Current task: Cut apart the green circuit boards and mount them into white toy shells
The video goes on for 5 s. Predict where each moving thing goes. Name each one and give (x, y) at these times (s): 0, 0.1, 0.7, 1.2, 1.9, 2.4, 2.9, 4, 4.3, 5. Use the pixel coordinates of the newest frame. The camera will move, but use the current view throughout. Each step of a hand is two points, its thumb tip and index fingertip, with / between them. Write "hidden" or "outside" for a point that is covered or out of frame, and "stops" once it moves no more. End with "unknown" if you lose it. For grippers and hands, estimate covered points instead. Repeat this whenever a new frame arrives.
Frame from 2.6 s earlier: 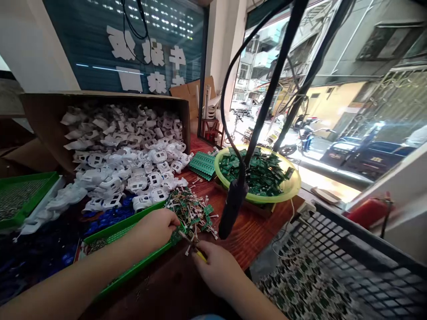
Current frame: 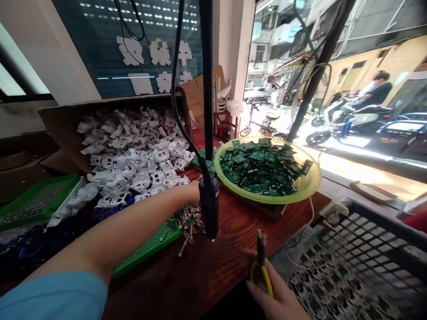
yellow-handled cutting pliers: (260, 265) (259, 263) (241, 231) (238, 213) (232, 210) (226, 212) (232, 212) (236, 223) (237, 226) (233, 227)
small green wired circuit board: hidden hidden (214, 201) (219, 191) (218, 192) (213, 194) hidden hidden hidden hidden
right hand: (249, 277)/(244, 251) (248, 273)/(244, 250) (236, 243)/(230, 233) (234, 218)/(232, 221) (230, 217)/(227, 219) (225, 218)/(221, 217) (227, 218)/(226, 209) unknown

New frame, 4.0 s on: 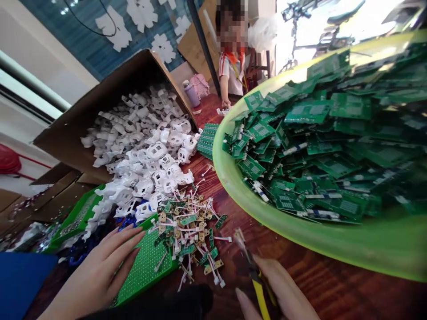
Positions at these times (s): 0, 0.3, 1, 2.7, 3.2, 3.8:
yellow-handled cutting pliers: (256, 269) (259, 273) (247, 284) (210, 235) (179, 235) (177, 231)
green wired circuit board strip: hidden hidden hidden (124, 229) (135, 222) (133, 224)
left hand: (135, 256)/(147, 234) (102, 306)/(116, 283) (103, 274)/(123, 258) (117, 223)/(126, 224) (127, 219)/(136, 220) (128, 216)/(128, 223)

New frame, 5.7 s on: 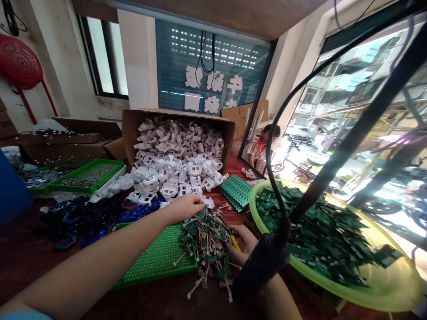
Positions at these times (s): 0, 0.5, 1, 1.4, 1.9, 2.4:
yellow-handled cutting pliers: (233, 240) (228, 241) (228, 238) (227, 237) (229, 237) (246, 232)
green wired circuit board strip: (203, 212) (206, 215) (219, 225) (218, 222) (212, 211) (207, 222)
left hand: (209, 207)/(201, 212) (207, 209)/(210, 211) (218, 233)/(221, 223) (218, 226)/(217, 223) (209, 213)/(210, 215) (204, 222)/(209, 225)
right hand: (229, 242)/(227, 228) (226, 239)/(226, 222) (222, 240)/(226, 221) (222, 238)/(226, 219) (224, 237)/(229, 220) (236, 232)/(246, 229)

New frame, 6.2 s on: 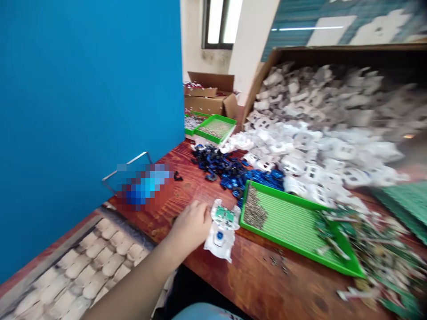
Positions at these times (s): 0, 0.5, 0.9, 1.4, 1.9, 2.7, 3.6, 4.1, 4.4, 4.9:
white toy shell with green circuit board: (222, 229) (219, 230) (216, 233) (212, 238) (196, 235) (214, 252) (223, 263) (248, 282) (285, 312) outside
small circuit board with white wire connector: hidden hidden hidden hidden hidden hidden hidden hidden (373, 295) outside
small blue plastic piece: hidden hidden hidden hidden (225, 181) (229, 204) hidden hidden hidden hidden
left hand: (208, 213)/(212, 213) (229, 225)/(210, 199) unknown

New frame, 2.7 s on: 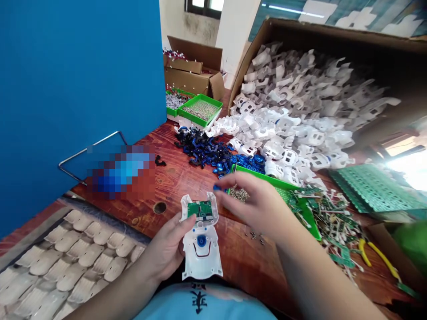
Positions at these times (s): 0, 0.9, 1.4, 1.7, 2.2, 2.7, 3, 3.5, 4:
white toy shell with green circuit board: (201, 235) (209, 243) (231, 257) (262, 275) (297, 277) (292, 270) stops
small circuit board with white wire connector: hidden hidden hidden (325, 252) (329, 282) outside outside outside outside
left hand: (197, 216)/(202, 211) (218, 242)/(206, 218) (251, 282)/(216, 219) (280, 298)/(242, 228) (302, 291)/(283, 236) outside outside outside outside
right hand: (218, 193)/(216, 189) (218, 174)/(217, 174) (335, 273)/(335, 266) (322, 260)/(322, 260) (340, 299)/(336, 288) outside outside outside outside

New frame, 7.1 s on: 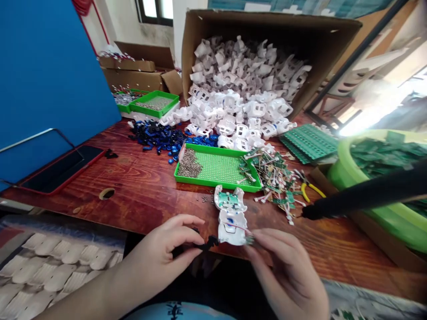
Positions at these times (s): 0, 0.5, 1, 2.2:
small circuit board with white wire connector: (250, 238) (225, 255) (223, 260) (218, 255)
small black plastic piece: (209, 243) (218, 258) (217, 261) (210, 250)
left hand: (193, 248)/(202, 249) (218, 266)/(218, 250) (217, 266)/(227, 256) (210, 251)/(213, 247)
right hand: (252, 252)/(254, 239) (239, 270)/(233, 255) (237, 273)/(229, 265) (232, 280)/(223, 254)

